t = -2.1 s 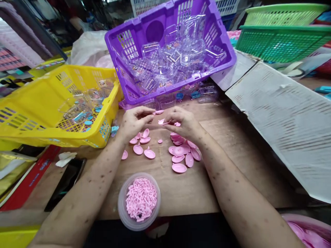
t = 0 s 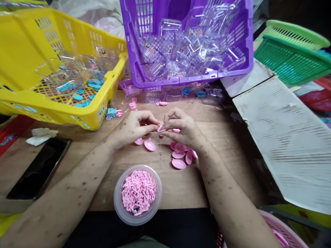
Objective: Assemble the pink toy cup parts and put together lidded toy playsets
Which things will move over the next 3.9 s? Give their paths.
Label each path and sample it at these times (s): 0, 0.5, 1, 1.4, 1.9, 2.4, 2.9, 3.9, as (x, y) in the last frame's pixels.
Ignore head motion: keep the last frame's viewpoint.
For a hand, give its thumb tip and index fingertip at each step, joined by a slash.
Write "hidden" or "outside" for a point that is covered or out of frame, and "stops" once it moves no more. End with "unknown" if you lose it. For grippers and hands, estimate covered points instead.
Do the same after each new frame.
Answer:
pink oval toy cup shell: (161, 128) (146, 130) hidden hidden hidden hidden hidden hidden
pink oval toy cup shell: (163, 103) (162, 103) (169, 122) (172, 124) (162, 137) (159, 136) (158, 137) (159, 133)
left hand: (160, 128)/(160, 127) (149, 133)/(151, 133) (139, 177)/(140, 179) (137, 180)/(135, 183) (146, 137)/(146, 136) (150, 130)/(152, 128) (154, 133)/(152, 126) (156, 132)/(151, 129)
right hand: (158, 136)/(160, 132) (163, 107)/(159, 105) (165, 128)/(167, 123) (168, 132)/(168, 128) (157, 145)/(159, 142) (154, 143)/(156, 141) (153, 144)/(157, 142) (153, 143)/(157, 139)

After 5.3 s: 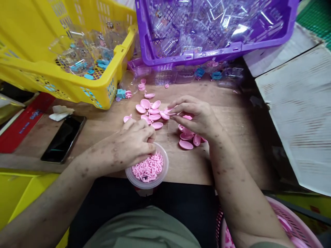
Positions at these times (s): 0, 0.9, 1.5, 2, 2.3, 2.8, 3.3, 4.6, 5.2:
pink oval toy cup shell: (170, 112) (169, 119) (165, 117) stops
pink oval toy cup shell: hidden hidden hidden hidden (192, 111) (186, 100) (174, 106) (168, 122) (163, 127)
left hand: (150, 152)/(149, 153) (163, 114)/(163, 109) (167, 114)/(161, 112) (152, 107)/(155, 106) (152, 141)/(155, 136) (149, 160)/(149, 157) (147, 161)/(146, 162) (146, 151)/(150, 146) (156, 116)/(155, 115)
right hand: (169, 117)/(168, 115) (164, 126)/(166, 124) (161, 124)/(162, 119) (187, 112)/(186, 110) (188, 114)/(183, 112) (184, 102)/(185, 99) (173, 110)/(174, 112) (167, 128)/(168, 128) (160, 136)/(161, 131)

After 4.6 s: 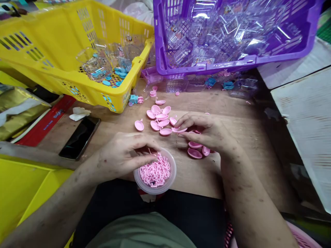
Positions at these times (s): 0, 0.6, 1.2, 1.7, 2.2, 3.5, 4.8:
pink oval toy cup shell: (179, 130) (174, 135) (172, 129) (169, 130) (169, 130) hidden hidden
pink oval toy cup shell: hidden hidden hidden hidden hidden (198, 126) (176, 132)
left hand: (156, 156)/(161, 152) (167, 123)/(167, 123) (170, 130)/(169, 122) (169, 121)/(166, 119) (169, 126)/(167, 124) unknown
right hand: (177, 136)/(179, 135) (171, 143)/(172, 138) (169, 133)/(167, 131) (168, 135)/(167, 132) (168, 135)/(168, 132) (196, 126)/(198, 127) (171, 139)/(174, 137)

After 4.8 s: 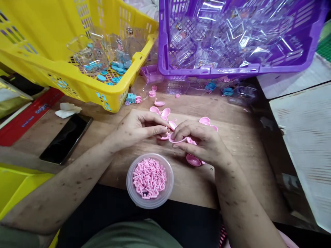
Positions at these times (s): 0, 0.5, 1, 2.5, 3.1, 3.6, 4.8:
pink oval toy cup shell: (177, 139) (176, 140) (174, 131) hidden hidden hidden hidden
left hand: (173, 133)/(173, 128) (169, 135)/(171, 133) (168, 129)/(169, 128) (169, 125)/(163, 121) (173, 135)/(165, 123) (175, 133)/(162, 127) (180, 134)/(163, 129)
right hand: (171, 146)/(175, 145) (171, 145)/(174, 144) (190, 129)/(191, 119) (167, 145)/(170, 144) (169, 143)/(170, 143) (170, 142)/(169, 143) (172, 140)/(171, 145)

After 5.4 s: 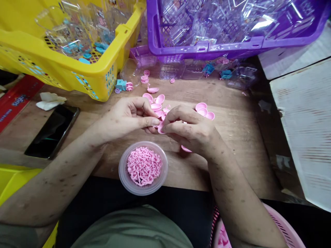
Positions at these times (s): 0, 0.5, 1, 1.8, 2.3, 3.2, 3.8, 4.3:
pink oval toy cup shell: (162, 129) (164, 126) (168, 121) (170, 125) (166, 125) hidden hidden hidden
pink oval toy cup shell: hidden hidden hidden hidden hidden (186, 119) (167, 121) (165, 123)
left hand: (167, 124)/(157, 121) (164, 115)/(159, 111) (162, 116)/(157, 112) (161, 123)/(162, 123) (161, 122)/(156, 127) (153, 107)/(156, 99) (162, 110)/(157, 104) (166, 116)/(160, 110)
right hand: (164, 129)/(162, 135) (164, 128)/(163, 131) (165, 126)/(165, 126) (164, 131)/(165, 130) (163, 128)/(163, 130) (183, 122)/(184, 123) (163, 124)/(164, 125) (162, 127)/(161, 127)

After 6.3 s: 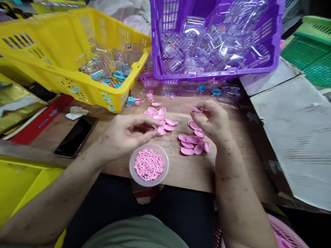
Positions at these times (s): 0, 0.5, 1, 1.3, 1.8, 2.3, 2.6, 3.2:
pink oval toy cup shell: (195, 110) (170, 121) (175, 117) (167, 124) (167, 124) (168, 124) (166, 120) hidden
left hand: (158, 135)/(162, 129) (166, 116)/(162, 110) (166, 113)/(161, 112) (167, 117)/(164, 115) (167, 120)/(166, 118) (167, 124)/(167, 123) (162, 118)/(163, 118) (145, 157)/(146, 159)
right hand: (191, 113)/(192, 114) (169, 125)/(165, 124) (170, 121)/(177, 122) (166, 126)/(167, 127) (167, 125)/(165, 129) (166, 127)/(166, 129) (169, 126)/(168, 119) (193, 117)/(193, 117)

